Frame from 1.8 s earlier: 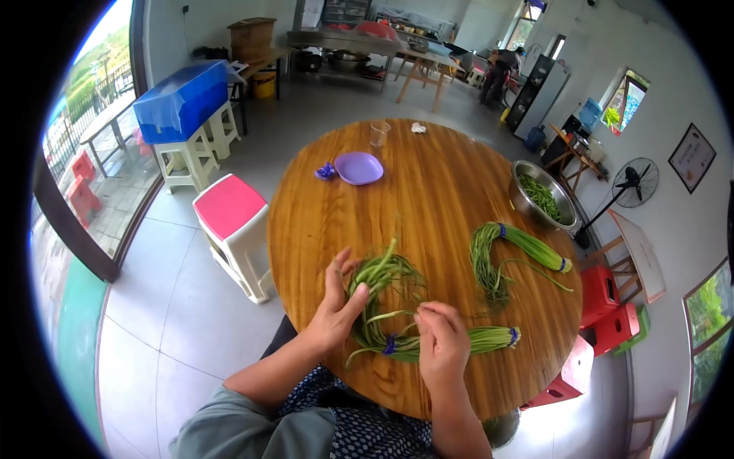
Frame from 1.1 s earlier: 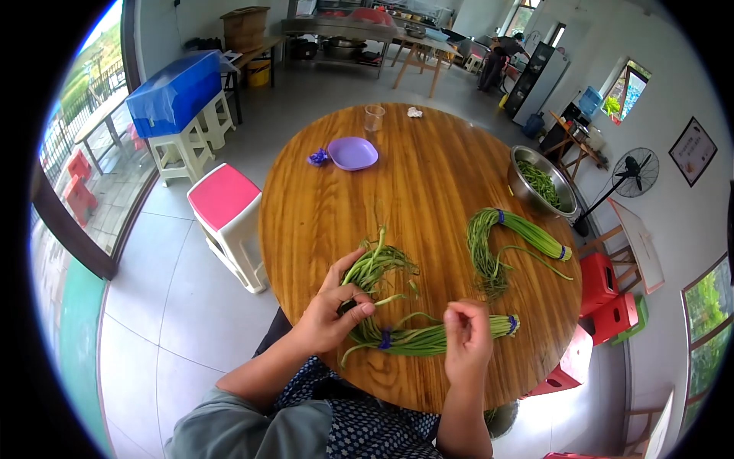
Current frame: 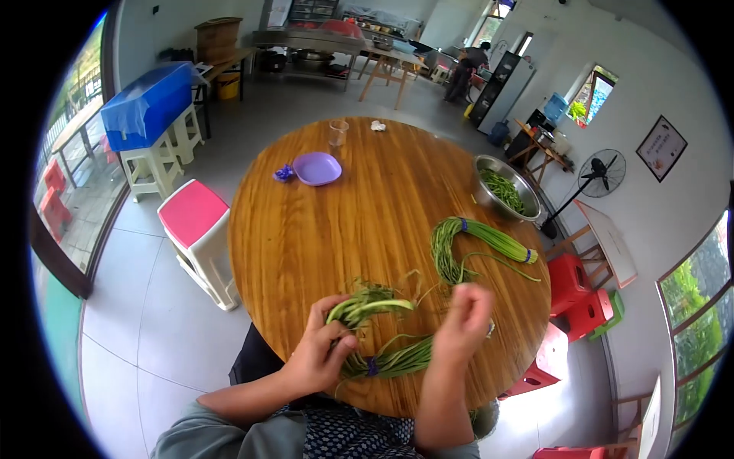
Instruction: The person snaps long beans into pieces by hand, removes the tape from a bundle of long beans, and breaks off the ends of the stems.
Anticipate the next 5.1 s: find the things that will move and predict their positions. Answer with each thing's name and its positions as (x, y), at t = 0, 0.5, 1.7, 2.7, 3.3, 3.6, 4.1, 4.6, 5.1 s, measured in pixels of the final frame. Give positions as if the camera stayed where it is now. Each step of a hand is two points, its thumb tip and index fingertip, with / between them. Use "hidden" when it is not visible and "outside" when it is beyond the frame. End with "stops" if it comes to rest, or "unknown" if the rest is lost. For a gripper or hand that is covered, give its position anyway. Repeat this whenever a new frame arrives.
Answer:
bundle of long green beans: (384, 363) (376, 363) (346, 338) (363, 329) (366, 344) (386, 359) (382, 359) (368, 356) (397, 354)
left hand: (353, 336)/(353, 338) (332, 314)/(344, 293) (317, 301)/(326, 276) (356, 340)/(344, 306) (360, 336)/(347, 301) (364, 344)/(349, 299) (354, 329)/(348, 303) (351, 328)/(344, 302) (363, 332)/(353, 298)
right hand: (458, 291)/(454, 297) (551, 310)/(552, 300) (342, 354)/(357, 337) (361, 347)/(371, 346) (377, 352)/(380, 344) (436, 328)/(437, 328) (505, 313)/(512, 305) (382, 356)/(391, 355) (480, 315)/(482, 321)

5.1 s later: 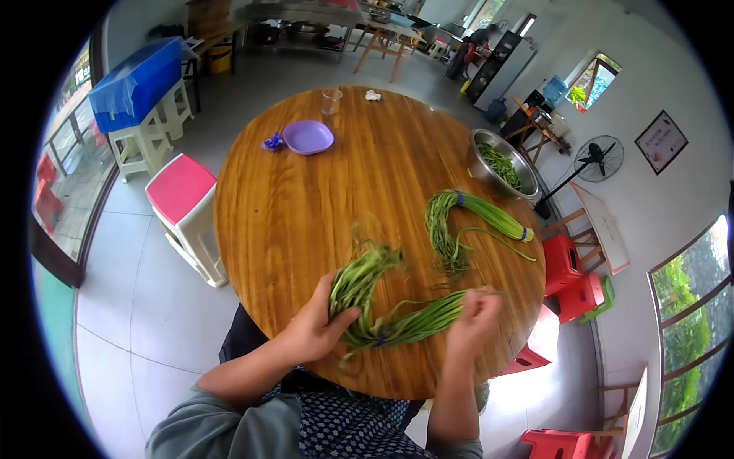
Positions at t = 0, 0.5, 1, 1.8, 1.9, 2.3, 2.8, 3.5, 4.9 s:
bundle of long green beans: (390, 333) (368, 323) (333, 319) (334, 288) (341, 290) (327, 284) (312, 241) (350, 189) (363, 210)
strip of purple tape: (481, 304) (481, 304) (481, 304) hidden hidden hidden (405, 328) (390, 263) (383, 269)
left hand: (355, 310)/(344, 273) (322, 306)/(322, 266) (303, 283)/(309, 255) (279, 262)/(272, 237) (313, 297)/(315, 274) (382, 361)/(386, 349) (341, 247)/(350, 242) (379, 214)/(384, 210) (382, 228)/(382, 234)
right hand: (477, 293)/(478, 299) (519, 299)/(530, 286) (356, 308)/(355, 289) (414, 315)/(423, 283) (415, 310)/(421, 281) (399, 314)/(413, 293) (376, 330)/(395, 278) (389, 271)/(380, 256) (377, 288)/(387, 262)

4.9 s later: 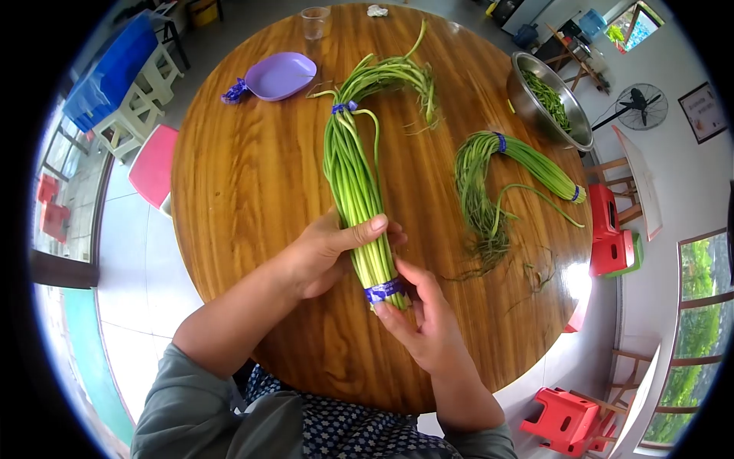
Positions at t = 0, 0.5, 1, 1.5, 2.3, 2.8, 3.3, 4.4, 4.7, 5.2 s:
bundle of long green beans: (353, 184) (360, 184) (321, 190) (328, 171) (342, 164) (348, 175) (349, 173) (355, 182) stops
strip of purple tape: (384, 290) (395, 295) (393, 293) (372, 283) (356, 290) (356, 292) (357, 294) stops
left hand: (381, 219)/(388, 215) (371, 234)/(397, 198) (359, 247)/(379, 193) (375, 227)/(375, 199) (384, 220)/(376, 218) (387, 222)/(376, 215) (382, 220)/(377, 218) (387, 222)/(378, 224) stops
right hand: (378, 308)/(394, 262) (376, 319)/(411, 271) (374, 320)/(421, 273) (396, 301)/(407, 289) (387, 300)/(388, 294) (385, 301)/(390, 292) (389, 306)/(393, 294) (384, 308)/(388, 305) (380, 315)/(379, 309) (382, 304)/(387, 303)

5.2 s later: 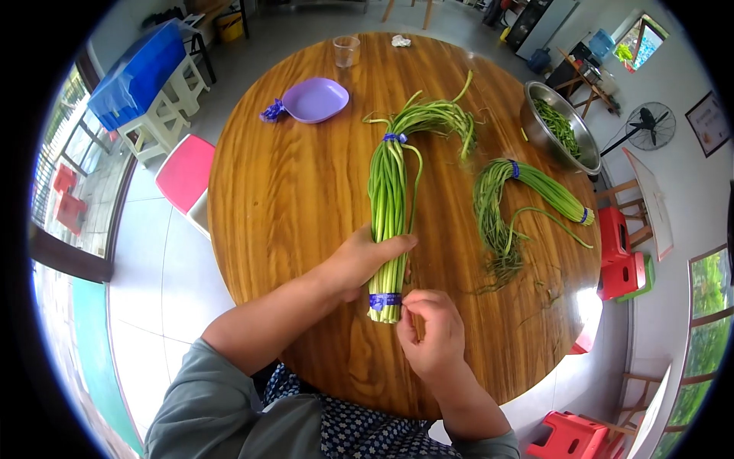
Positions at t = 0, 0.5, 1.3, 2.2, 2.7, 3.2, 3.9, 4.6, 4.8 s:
bundle of long green beans: (389, 197) (399, 201) (400, 203) (383, 193) (361, 180) (335, 178) (337, 180) (358, 184) (344, 184)
strip of purple tape: (385, 299) (390, 304) (398, 303) (401, 296) (402, 285) (404, 251) (407, 289) (426, 282) (425, 267)
left hand: (414, 238)/(407, 243) (412, 242)/(409, 244) (411, 239)/(415, 252) (399, 226)/(405, 238) (379, 218)/(396, 214) (353, 186)/(386, 197) (394, 225)/(405, 204) (412, 240)/(416, 223) (405, 230)/(409, 218)
right hand: (407, 308)/(413, 305) (408, 314)/(423, 299) (427, 295)/(439, 283) (438, 295)/(429, 285) (435, 281)/(436, 280) (414, 295)/(443, 264) (394, 343)/(401, 337) (497, 292)/(502, 269) (422, 297)/(454, 280)

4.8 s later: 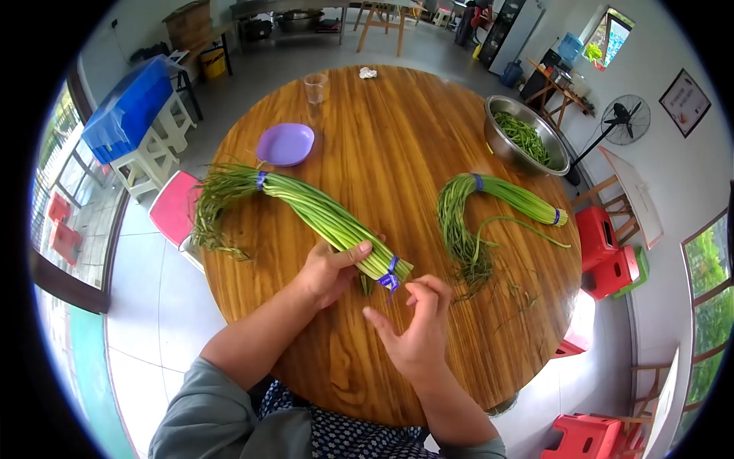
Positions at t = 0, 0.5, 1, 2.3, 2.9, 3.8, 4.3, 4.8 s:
bundle of long green beans: (312, 209) (317, 212) (339, 209) (365, 220) (365, 232) stops
strip of purple tape: (390, 277) (400, 282) (375, 300) (366, 314) (361, 312) (379, 317) (368, 319) (350, 310)
purple plastic dish: (284, 145) (284, 145) (283, 140) (300, 143) stops
left hand: (367, 244)/(373, 234) (369, 249)/(369, 239) (378, 261)/(372, 243) (383, 274)/(380, 249) (366, 264)/(339, 255) (367, 325)/(365, 319) (352, 319)/(350, 315) (292, 297)/(284, 295)
right hand: (386, 302)/(412, 284) (432, 285)/(436, 270) (442, 280)/(432, 265) (387, 321)/(387, 313) (385, 316)/(385, 318) (387, 317)/(388, 318) (381, 325)/(384, 323) (402, 313)/(404, 312)

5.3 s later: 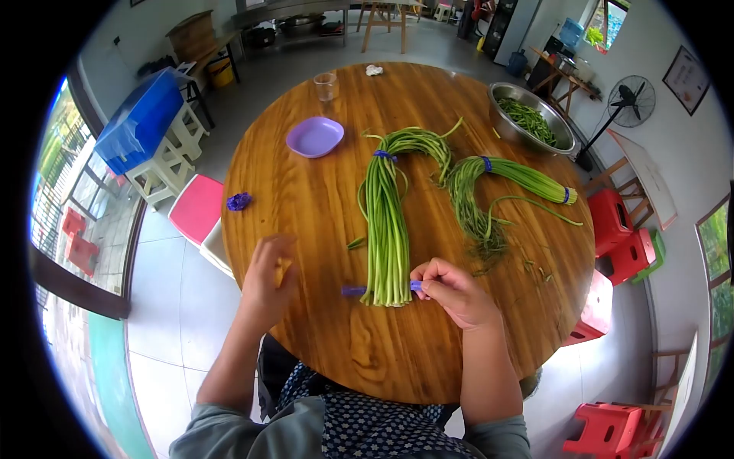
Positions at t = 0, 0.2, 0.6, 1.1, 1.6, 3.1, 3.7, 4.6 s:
bundle of long green beans: (384, 209) (384, 209) (385, 197) (364, 206) (363, 212) (348, 171) (318, 126) (359, 134)
strip of purple tape: (411, 286) (410, 288) (428, 281) (454, 274) (591, 282) hidden (558, 349) (558, 349)
left hand: (299, 266)/(302, 246) (358, 265)/(395, 245) (383, 268)/(406, 266) (376, 278)/(383, 259) (368, 283)/(368, 258) (365, 209)/(356, 172) (135, 69)/outside (344, 75)/(363, 73)
right hand: (423, 288)/(425, 286) (422, 287)/(425, 287) (445, 278)/(450, 279) (490, 267)/(495, 273) (612, 252)/(608, 250) (518, 255)/(535, 228) (357, 227)/(403, 162) (418, 276)/(465, 183)

